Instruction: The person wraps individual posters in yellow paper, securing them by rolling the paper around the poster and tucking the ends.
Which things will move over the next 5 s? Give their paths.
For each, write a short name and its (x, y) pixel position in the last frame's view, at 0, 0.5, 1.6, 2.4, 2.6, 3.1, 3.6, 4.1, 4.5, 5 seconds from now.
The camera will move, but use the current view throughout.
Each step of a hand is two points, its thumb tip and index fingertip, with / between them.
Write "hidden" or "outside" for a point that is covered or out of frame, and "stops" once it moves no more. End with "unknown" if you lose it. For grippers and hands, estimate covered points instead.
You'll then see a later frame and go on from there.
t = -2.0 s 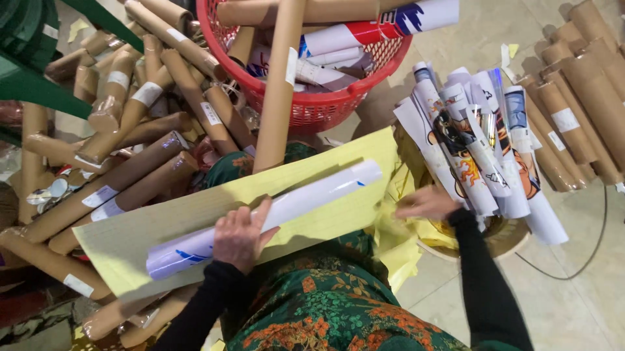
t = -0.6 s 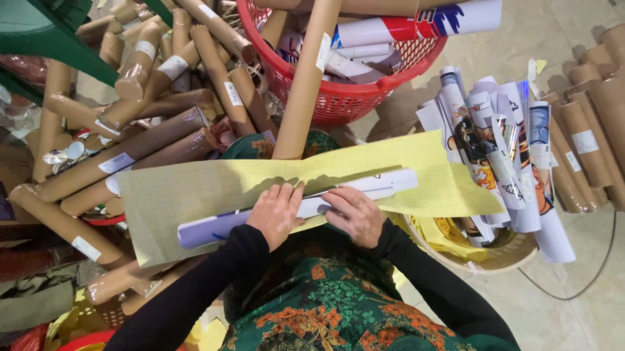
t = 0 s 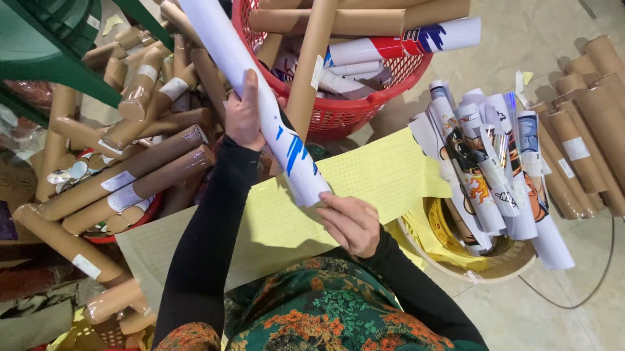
rolled white poster with blue print: (252, 93) (239, 84) (297, 208) (292, 211) (298, 208) hidden hidden hidden hidden hidden
yellow wrapping paper sheet: (288, 214) (288, 214) (302, 197) (311, 193) (316, 191) (311, 200) (325, 195) (311, 201) (311, 204) (322, 197)
left hand: (250, 73)/(260, 79) (227, 66)/(243, 67) (307, 222)/(310, 191) (282, 223)/(299, 193) (298, 218)/(310, 190) (293, 221)/(291, 198) (289, 211)/(292, 194) (272, 238)/(253, 198) (278, 235)/(274, 204) (285, 212)/(285, 188)
right hand: (324, 222)/(324, 207) (317, 192)/(317, 182) (336, 226)/(330, 216) (458, 166)/(459, 162) (397, 203)/(393, 177) (325, 218)/(315, 187) (362, 211)/(361, 184) (336, 211)/(326, 187) (453, 160)/(456, 149) (359, 185)/(352, 170)

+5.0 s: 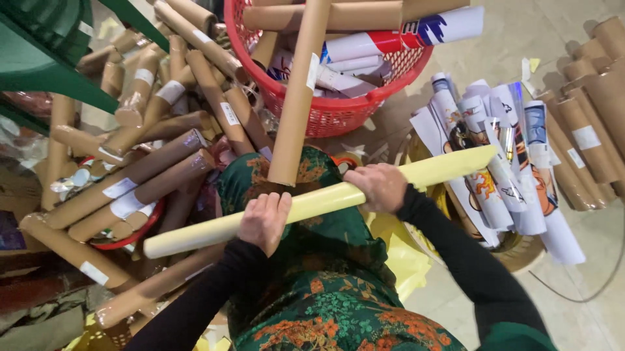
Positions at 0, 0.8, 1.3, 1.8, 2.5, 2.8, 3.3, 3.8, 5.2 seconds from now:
yellow wrapping paper sheet: (320, 201) (229, 54) (214, 35) (240, 24) (240, 37) (111, 51) (54, 63) (179, 65) (250, 107)
long brown cardboard tube with white label: (301, 88) (301, 88) (301, 88) (301, 88) (301, 88) (297, 95) (284, 177) (279, 198) (264, 209)
left hand: (284, 218)/(282, 194) (256, 46)/(240, 22) outside (238, 2)/(245, 1) (252, 24)/outside (154, 59)/(135, 35) (12, 16)/(38, 20) (234, 96)/(220, 77) (252, 149)/(247, 130)
right hand: (357, 187)/(348, 173) (470, 61)/(506, 21) (334, 165)/(335, 116) (351, 116)/(364, 109) (305, 138)/(323, 135) (288, 186)/(263, 164) (302, 176)/(306, 103) (282, 198)/(280, 160) (244, 157)/(255, 87)

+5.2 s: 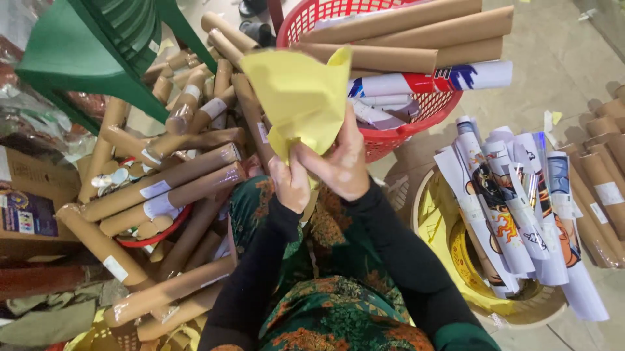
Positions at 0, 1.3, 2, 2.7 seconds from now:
yellow wrapping paper sheet: (301, 112) (289, 142) (307, 174) (307, 183)
long brown cardboard tube with white label: (309, 200) (301, 198) (298, 191) (302, 194)
left hand: (291, 152)/(290, 134) (309, 167)/(312, 151) (302, 175)/(309, 155) (303, 195)/(299, 179)
right hand: (296, 152)/(315, 92) (300, 167)/(265, 147) (348, 161)/(347, 147) (314, 206)/(314, 188)

